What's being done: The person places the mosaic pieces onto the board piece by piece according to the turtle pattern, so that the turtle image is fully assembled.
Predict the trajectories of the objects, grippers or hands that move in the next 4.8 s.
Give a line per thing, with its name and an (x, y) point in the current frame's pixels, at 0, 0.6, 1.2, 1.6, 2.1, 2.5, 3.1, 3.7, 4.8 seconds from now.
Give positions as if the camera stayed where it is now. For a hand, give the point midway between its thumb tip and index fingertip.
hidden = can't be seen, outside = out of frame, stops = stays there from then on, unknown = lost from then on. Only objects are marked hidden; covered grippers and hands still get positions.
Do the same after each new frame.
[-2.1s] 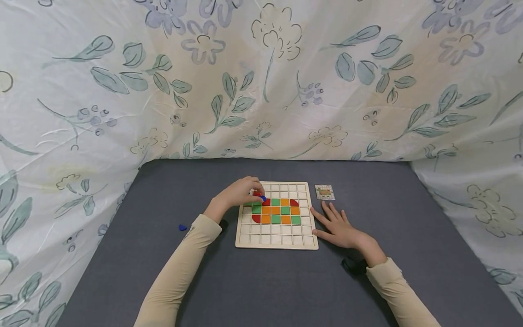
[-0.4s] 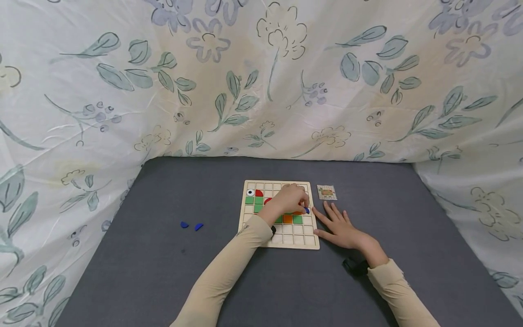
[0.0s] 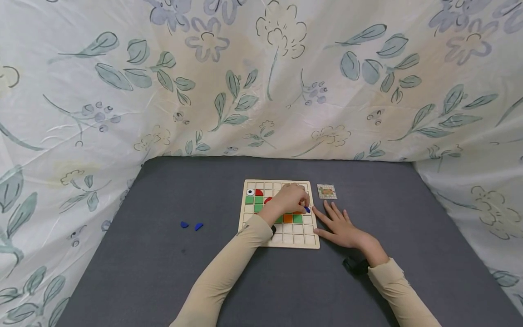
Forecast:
left hand: (310, 211) (310, 210) (304, 206) (296, 205) (281, 206) (264, 210) (228, 211) (200, 217) (183, 228)

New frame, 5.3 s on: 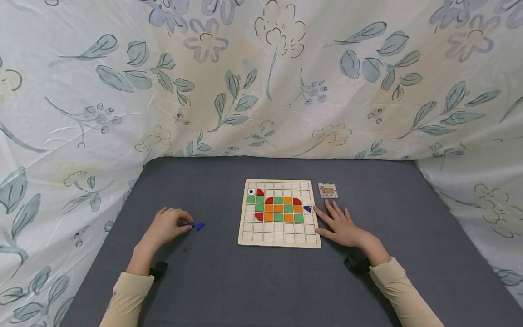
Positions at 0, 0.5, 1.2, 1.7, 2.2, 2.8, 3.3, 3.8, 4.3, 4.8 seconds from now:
blue semicircle mosaic piece: (191, 223) (211, 222) (242, 220) (260, 222) (270, 227) stops
left hand: (193, 227) (214, 225) (244, 223) (263, 226) (272, 229) (271, 232) (264, 230) (246, 228) (220, 223) (204, 226)

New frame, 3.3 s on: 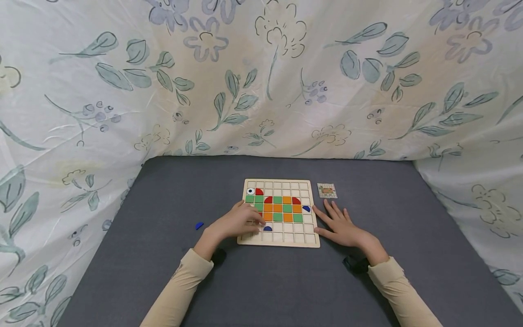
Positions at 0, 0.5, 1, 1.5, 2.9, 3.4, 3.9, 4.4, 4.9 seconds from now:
blue semicircle mosaic piece: (199, 225) (200, 225) (200, 225) (200, 224) (225, 222) (248, 221) (268, 222) (286, 226) (289, 228)
left hand: (264, 229) (245, 228) (219, 222) (203, 225) (226, 225) (250, 223) (270, 225) (288, 230) (292, 231)

